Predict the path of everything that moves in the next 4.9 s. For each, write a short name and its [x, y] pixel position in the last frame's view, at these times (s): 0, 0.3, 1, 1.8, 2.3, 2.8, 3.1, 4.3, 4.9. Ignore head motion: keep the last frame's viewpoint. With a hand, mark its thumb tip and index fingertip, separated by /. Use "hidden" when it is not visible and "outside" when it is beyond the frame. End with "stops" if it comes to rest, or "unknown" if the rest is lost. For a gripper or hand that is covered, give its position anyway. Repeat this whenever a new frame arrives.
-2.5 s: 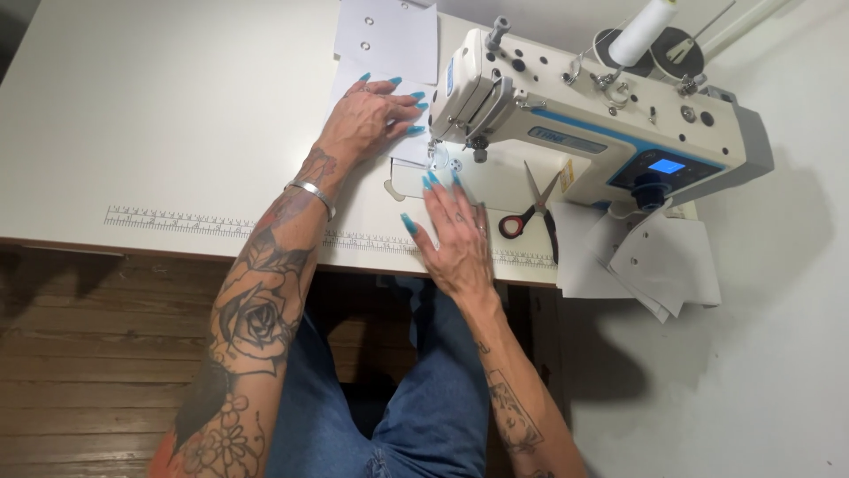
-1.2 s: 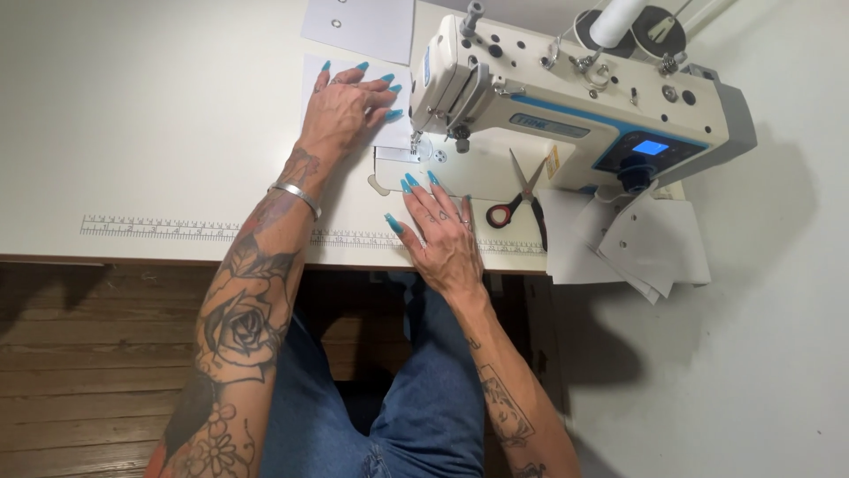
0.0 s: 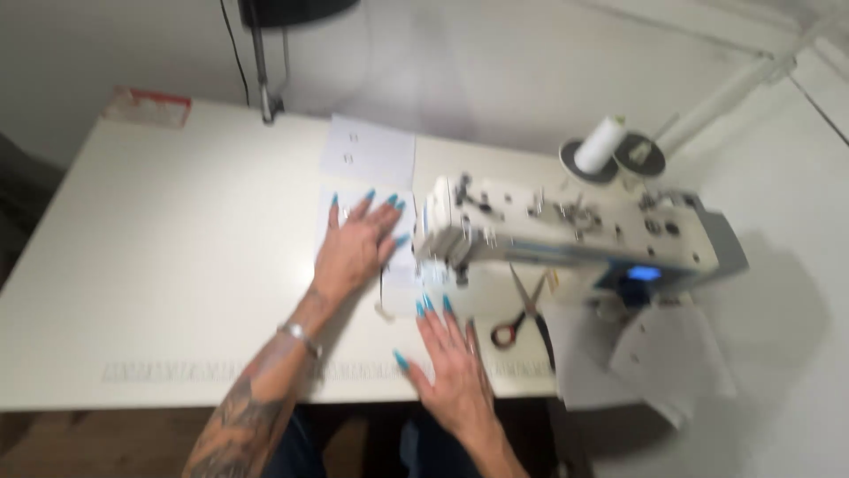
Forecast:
scissors with black and red handles: [528, 312] [528, 312] [528, 312] [528, 312] [531, 314] [521, 317] [520, 314] [508, 364] [548, 383]
white fabric square with two eyelets: [365, 232] [363, 227] [337, 251] [409, 345] [423, 358] [428, 356] [435, 384] [417, 441] [403, 429]
white fabric square with two eyelets: [369, 153] [369, 153] [320, 153] [273, 286] [281, 294] [267, 410] stops
white fabric square with two eyelets: hidden hidden hidden [284, 198] [289, 205] [288, 301] stops
white fabric square with two eyelets: hidden hidden hidden [370, 135] [373, 140] [341, 217] stops
left hand: [402, 238]/[401, 204] [400, 234]/[412, 210] [385, 249]/[368, 215] [421, 363]/[374, 315] [425, 332]/[379, 302] [428, 319]/[403, 331] [431, 344]/[418, 354] [406, 404]/[375, 428] [386, 391]/[374, 424]
right hand: [405, 361]/[419, 315] [409, 357]/[422, 316] [433, 370]/[438, 344] [549, 360]/[559, 340] [517, 337]/[530, 329] [532, 358]/[548, 348] [514, 344]/[527, 331] [524, 387]/[538, 368] [567, 414]/[565, 394]

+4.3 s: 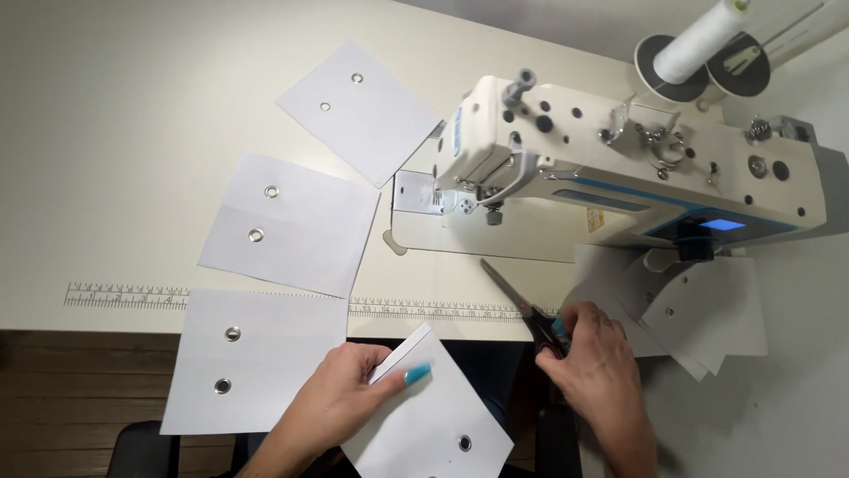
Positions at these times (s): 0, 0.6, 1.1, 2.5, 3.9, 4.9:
scissors with black and red handles: [528, 313] [563, 337] [547, 360] [431, 365] [451, 352] [493, 327]
white fabric square with two eyelets: [427, 412] [442, 407] [407, 410] [364, 371] [386, 191] [392, 172]
left hand: [416, 369]/[379, 394] [395, 357]/[378, 392] [373, 364]/[381, 382] [397, 389]/[402, 395] [359, 219]/[355, 227] [315, 214]/[344, 206]
right hand: [548, 350]/[567, 329] [593, 382]/[593, 359] [561, 394]/[561, 373] [440, 413]/[448, 398] [477, 396]/[479, 374] [435, 344]/[493, 293]

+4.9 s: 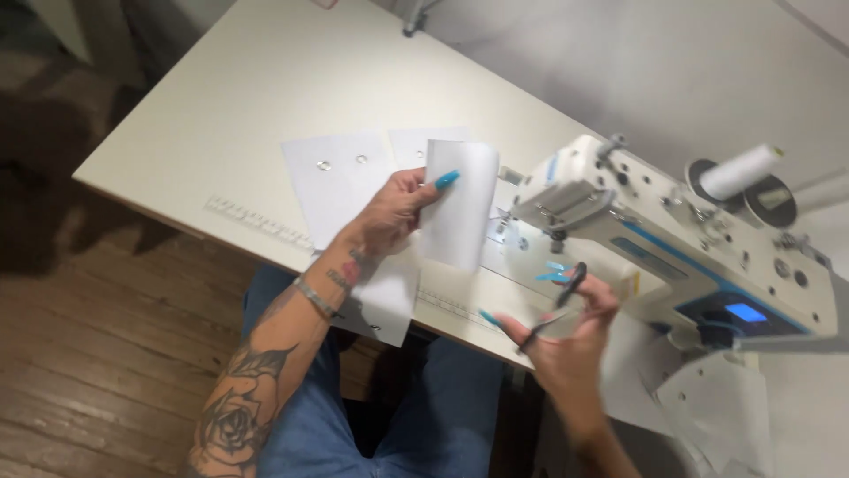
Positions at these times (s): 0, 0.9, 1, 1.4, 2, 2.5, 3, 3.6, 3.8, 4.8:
scissors with black and red handles: [550, 313] outside outside [570, 405] [469, 302] [413, 295] [393, 294] [397, 307] [403, 316] [391, 317]
white fabric square with two eyelets: [458, 202] [732, 404] stops
white fabric square with two eyelets: [378, 300] [378, 300] [378, 300] [378, 300] [335, 283] [284, 340] [290, 347] [293, 352] [295, 355] [311, 358]
right hand: [496, 317]/[561, 281] [765, 475]/outside outside [534, 414]/[556, 396] [472, 346]/[479, 323] [424, 329]/[447, 318] [405, 324]/[428, 316] [406, 341]/[428, 330] [409, 350]/[436, 340] [415, 341]/[432, 351]

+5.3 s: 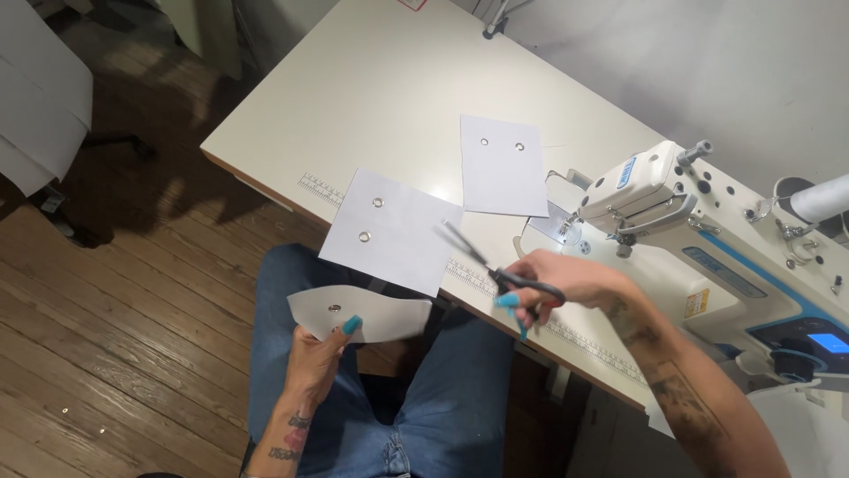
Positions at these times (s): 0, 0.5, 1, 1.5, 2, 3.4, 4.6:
scissors with black and red handles: [496, 275] [507, 251] [484, 232] [528, 305] [558, 384] [466, 379] [466, 365]
white fabric square with two eyelets: [361, 315] [433, 317] [425, 299] [387, 193] [457, 306] [417, 279] [427, 273]
white fabric square with two eyelets: [393, 231] [410, 231] [406, 221] [355, 136] [424, 160] stops
white fabric square with two eyelets: [504, 166] [504, 166] [504, 166] [504, 166] [489, 213] [471, 242] [471, 242]
left hand: [354, 321]/[350, 303] [396, 305]/[409, 291] [405, 275]/[421, 261] [367, 167]/[373, 168] [434, 274]/[472, 254] [396, 256]/[360, 262] [404, 250]/[371, 277]
right hand: [502, 302]/[505, 303] [505, 262]/[520, 291] [484, 247]/[498, 277] [527, 329]/[540, 346] [544, 405]/[546, 427] [442, 399]/[456, 420] [435, 370]/[458, 384]

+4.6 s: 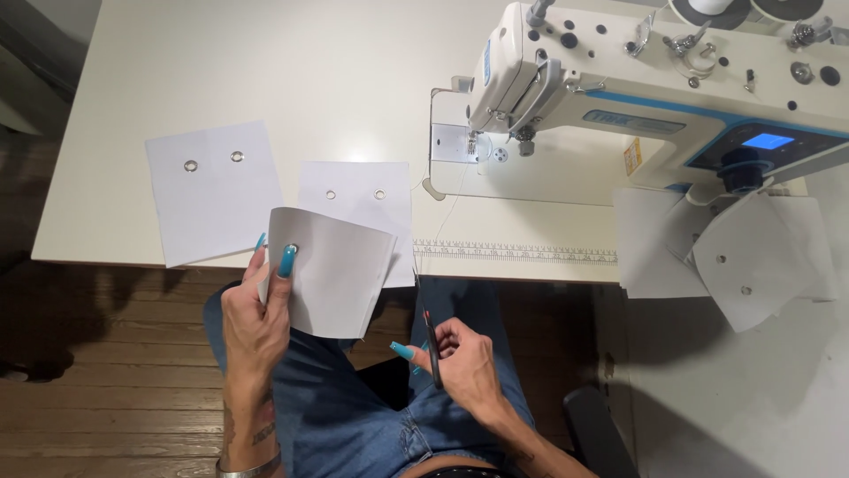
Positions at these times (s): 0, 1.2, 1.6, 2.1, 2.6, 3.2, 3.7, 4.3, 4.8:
scissors with black and red handles: [430, 329] [414, 315] [411, 300] [405, 295] [404, 292] [405, 394] [500, 324] [551, 294] [493, 267]
white fabric square with two eyelets: [329, 272] [318, 256] [315, 224] [323, 213] [322, 212] [314, 213] [356, 228] [128, 79] [184, 191]
white fabric square with two eyelets: [214, 193] [214, 193] [214, 193] [214, 193] [214, 193] [214, 193] [214, 193] [214, 193] [178, 198]
white fabric square with two eyelets: [358, 212] [358, 212] [379, 207] [390, 202] [389, 200] [387, 210] [373, 180] [137, 83] [189, 186]
left hand: [286, 264]/[275, 304] [279, 249]/[286, 285] [271, 209]/[269, 254] [279, 192]/[279, 244] [280, 194]/[280, 244] [267, 202]/[266, 248] [337, 250]/[303, 223] [55, 242]/[43, 221] [261, 260]/[224, 201]
right hand: [400, 350]/[430, 350] [401, 340]/[435, 322] [399, 317]/[435, 300] [400, 307]/[437, 295] [400, 299]/[430, 290] [403, 381]/[420, 371] [465, 328]/[489, 326] [510, 302]/[533, 306] [445, 312]/[486, 293]

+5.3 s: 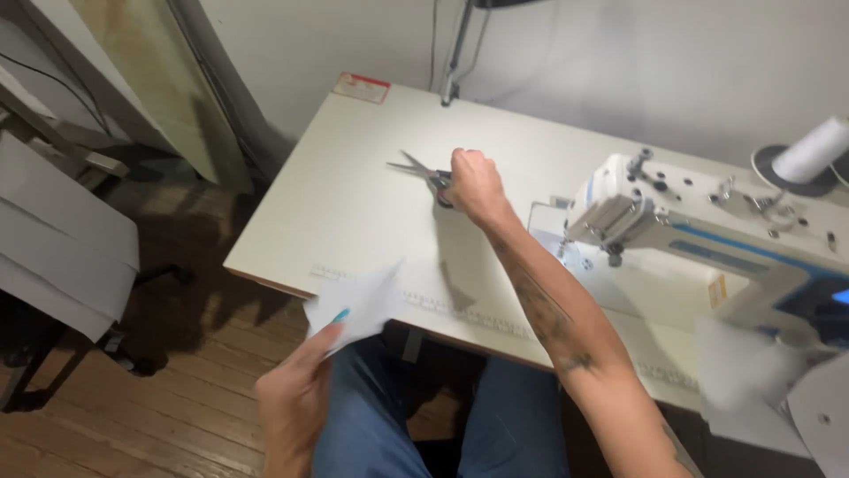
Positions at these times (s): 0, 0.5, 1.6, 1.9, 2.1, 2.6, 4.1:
scissors with black and red handles: [435, 177] [392, 184] [392, 184] hidden hidden hidden hidden
white fabric square with two eyelets: [356, 305] [306, 317] outside outside outside outside outside
white fabric square with two eyelets: [352, 308] [302, 319] outside outside outside outside outside
white fabric square with two eyelets: [358, 303] [309, 315] outside outside outside outside outside
left hand: [329, 352]/[335, 331] [296, 324]/[294, 310] [650, 396]/[669, 382] [801, 409]/[791, 346] outside/[838, 348] outside/[832, 356] outside
right hand: [449, 191]/[460, 182] [418, 191]/[424, 204] outside outside outside outside outside

